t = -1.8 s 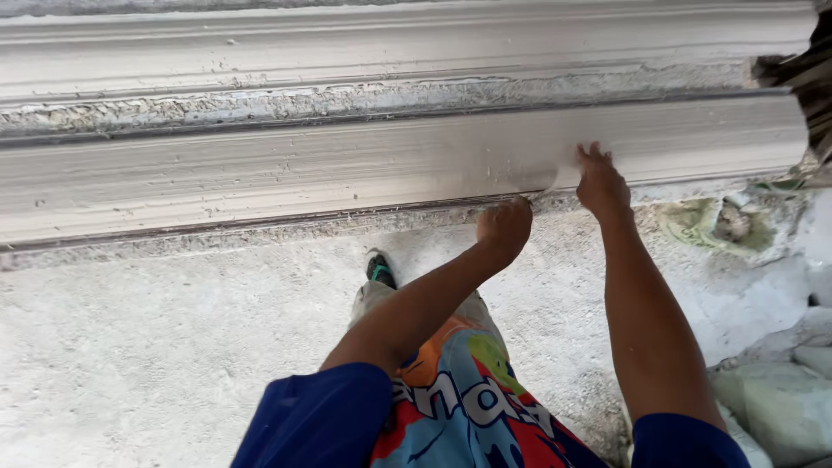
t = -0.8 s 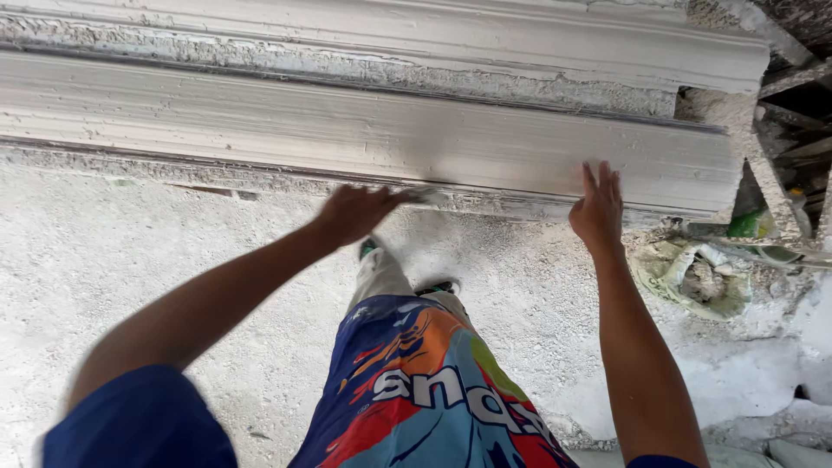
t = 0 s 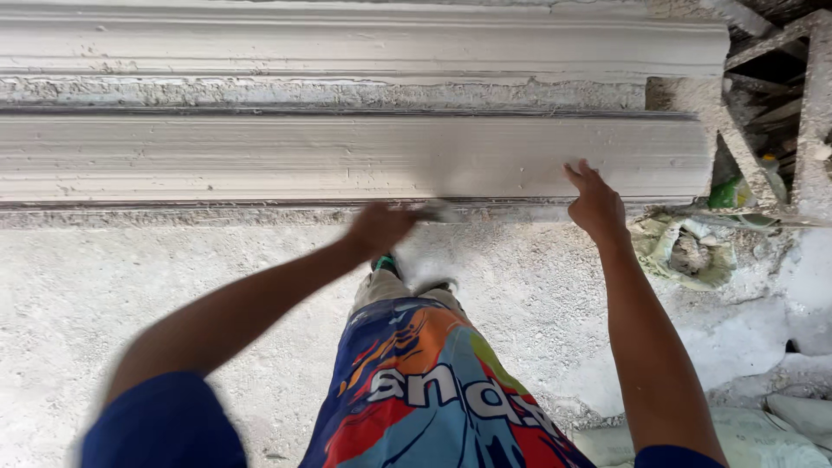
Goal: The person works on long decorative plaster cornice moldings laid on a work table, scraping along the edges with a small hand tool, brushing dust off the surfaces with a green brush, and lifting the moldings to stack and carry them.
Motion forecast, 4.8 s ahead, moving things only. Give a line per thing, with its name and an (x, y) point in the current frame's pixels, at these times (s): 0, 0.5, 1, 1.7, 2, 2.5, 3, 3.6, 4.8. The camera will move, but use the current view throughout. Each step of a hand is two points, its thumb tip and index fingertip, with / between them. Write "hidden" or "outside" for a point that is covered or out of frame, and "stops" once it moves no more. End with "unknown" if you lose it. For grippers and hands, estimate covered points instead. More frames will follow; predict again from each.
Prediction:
small metal scraper with purple and yellow handle: (424, 214) (558, 213) (339, 222) (547, 214) (576, 216) (535, 214) (685, 214) (641, 211) (529, 254)
left hand: (407, 225)/(407, 224) (534, 211)/(531, 211) (304, 225)/(333, 218) (519, 222)/(542, 213) (568, 226)/(560, 228) (506, 219)/(536, 209) (663, 228)/(669, 219) (634, 220)/(634, 214) (538, 280)/(526, 277)
right hand: (583, 201)/(564, 160) (591, 201)/(569, 160) (585, 194)/(565, 165) (715, 204)/(716, 181) (667, 225)/(674, 208) (670, 263)/(667, 252) (667, 223)/(649, 218) (669, 246)/(657, 234) (653, 298)/(642, 290)

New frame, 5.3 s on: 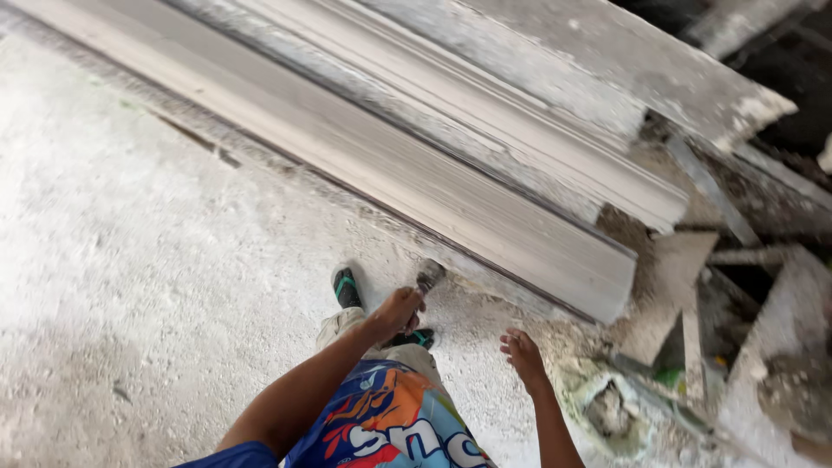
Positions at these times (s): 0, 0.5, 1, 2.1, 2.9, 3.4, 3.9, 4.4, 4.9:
small metal scraper with purple and yellow handle: (425, 279) (374, 233) (215, 224) (2, 108) outside outside outside outside outside
left hand: (424, 286)/(426, 306) (381, 243)/(379, 239) (215, 240)/(218, 232) (13, 119)/(10, 119) outside outside outside outside outside
right hand: (506, 332)/(502, 324) (427, 302)/(427, 294) (312, 250)/(314, 243) outside outside outside outside outside outside

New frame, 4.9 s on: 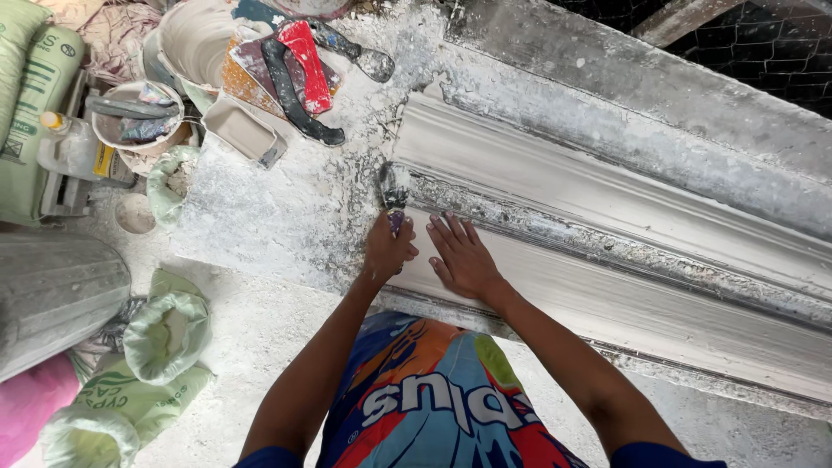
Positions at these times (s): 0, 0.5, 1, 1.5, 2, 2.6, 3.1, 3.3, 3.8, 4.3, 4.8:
small metal scraper with purple and yellow handle: (393, 195) (374, 195) (400, 178) (410, 187) (396, 137) (344, 89) stops
left hand: (410, 221)/(406, 223) (395, 215)/(392, 223) (416, 207)/(415, 213) (426, 210)/(424, 219) (405, 154)/(409, 173) (432, 183)/(433, 144) (455, 292)/(462, 252) (457, 295)/(468, 259) (461, 287)/(465, 256) (402, 250)/(403, 221) (482, 289)/(489, 262)
right hand: (431, 260)/(429, 225) (411, 258)/(409, 222) (444, 258)/(443, 227) (453, 252)/(459, 221) (450, 261)/(450, 232) (465, 264)/(470, 233) (481, 282)/(484, 252) (480, 283)/(483, 252) (481, 281)/(487, 252) (504, 295)/(507, 268) (533, 332)/(538, 309)

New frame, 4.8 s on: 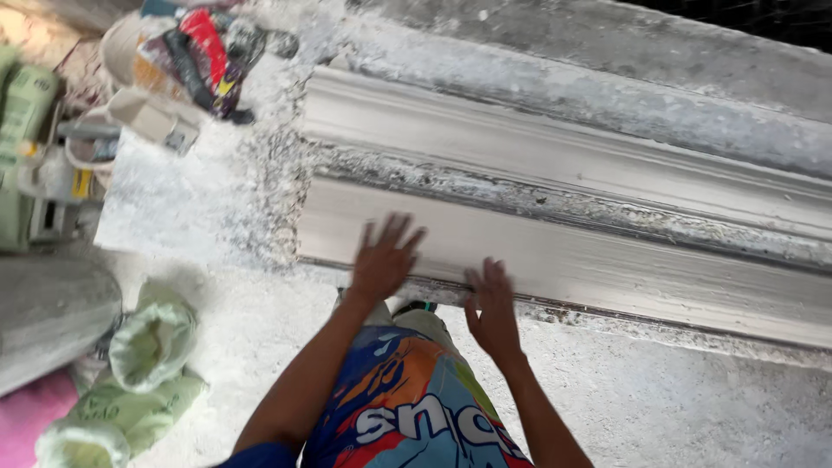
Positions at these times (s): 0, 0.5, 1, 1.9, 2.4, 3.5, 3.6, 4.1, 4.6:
green hand brush: hidden hidden hidden outside outside (296, 194) (284, 210) (280, 222) (220, 256)
left hand: (417, 258)/(422, 230) (299, 243)/(284, 235) (404, 240)/(418, 212) outside outside (272, 205)/(278, 196) (267, 213)/(270, 209) (259, 244)/(267, 246) (215, 270)/(192, 234)
right hand: (473, 296)/(478, 272) (520, 307)/(514, 311) (431, 231)/(412, 221) outside outside (456, 252)/(449, 243) (452, 253)/(446, 246) (447, 272)/(442, 265) (473, 310)/(466, 313)

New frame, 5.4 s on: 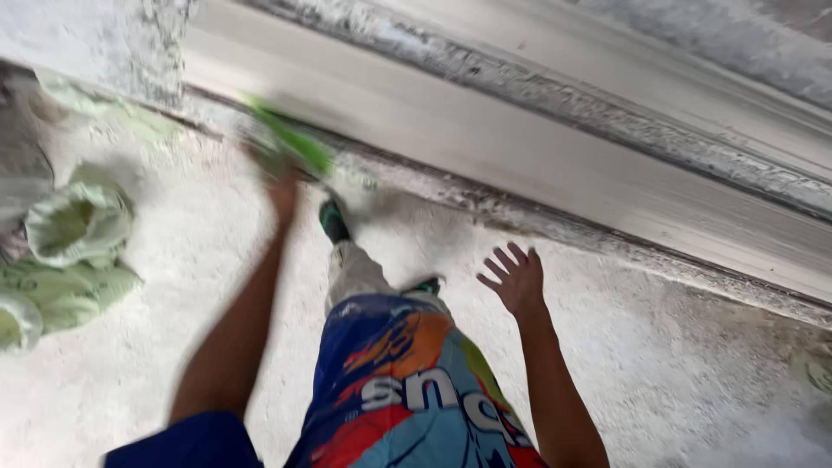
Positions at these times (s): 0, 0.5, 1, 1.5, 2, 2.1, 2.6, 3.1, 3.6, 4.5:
green hand brush: (289, 140) (390, 131) (568, 240) outside (405, 71) outside (524, 138) (634, 199) (611, 154) (452, 103)
left hand: (285, 139)/(239, 105) (367, 123)/(341, 80) (570, 236)/(562, 213) outside (377, 42)/(382, 58) outside (509, 117)/(506, 106) (629, 176)/(604, 156) (613, 145)/(596, 131) (468, 89)/(447, 55)
right hand: (533, 246)/(507, 239) (595, 288)/(584, 282) (588, 232)/(552, 231) (555, 228)/(545, 237) (581, 158)/(586, 153) (591, 160)/(596, 145) (611, 186)/(620, 165) (692, 175)/(685, 159) (693, 195)/(690, 178) (731, 235)/(723, 234)

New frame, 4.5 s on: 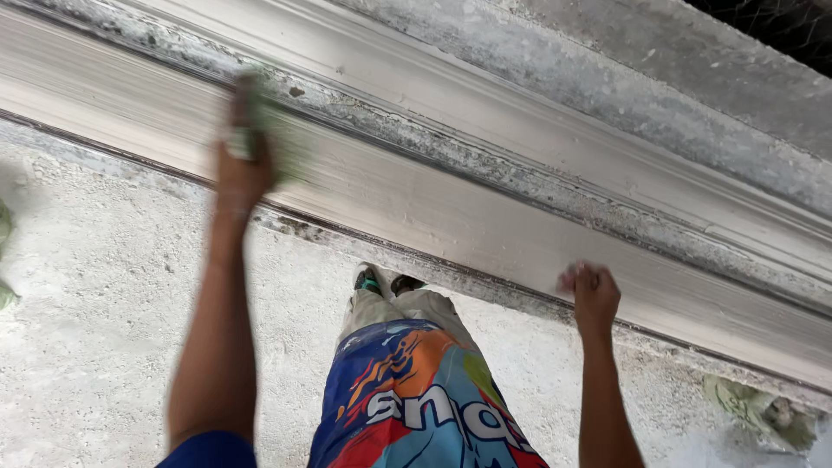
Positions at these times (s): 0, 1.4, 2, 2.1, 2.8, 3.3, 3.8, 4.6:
green hand brush: (257, 127) (527, 314) (646, 350) (605, 294) (492, 155) (633, 252) (620, 261) (715, 299)
left hand: (268, 114)/(250, 78) (507, 324)/(495, 285) (630, 346)/(640, 326) (587, 297)/(585, 263) (481, 166)/(465, 132) (620, 242)/(622, 212) (621, 255)/(616, 218) (711, 278)/(694, 258)
right hand: (584, 268)/(581, 267) (643, 356)/(626, 347) (692, 368)/(685, 358) (694, 374)/(687, 372) (685, 303)/(678, 300) (690, 262)/(694, 249) (694, 275)/(700, 260) (758, 284)/(774, 267)

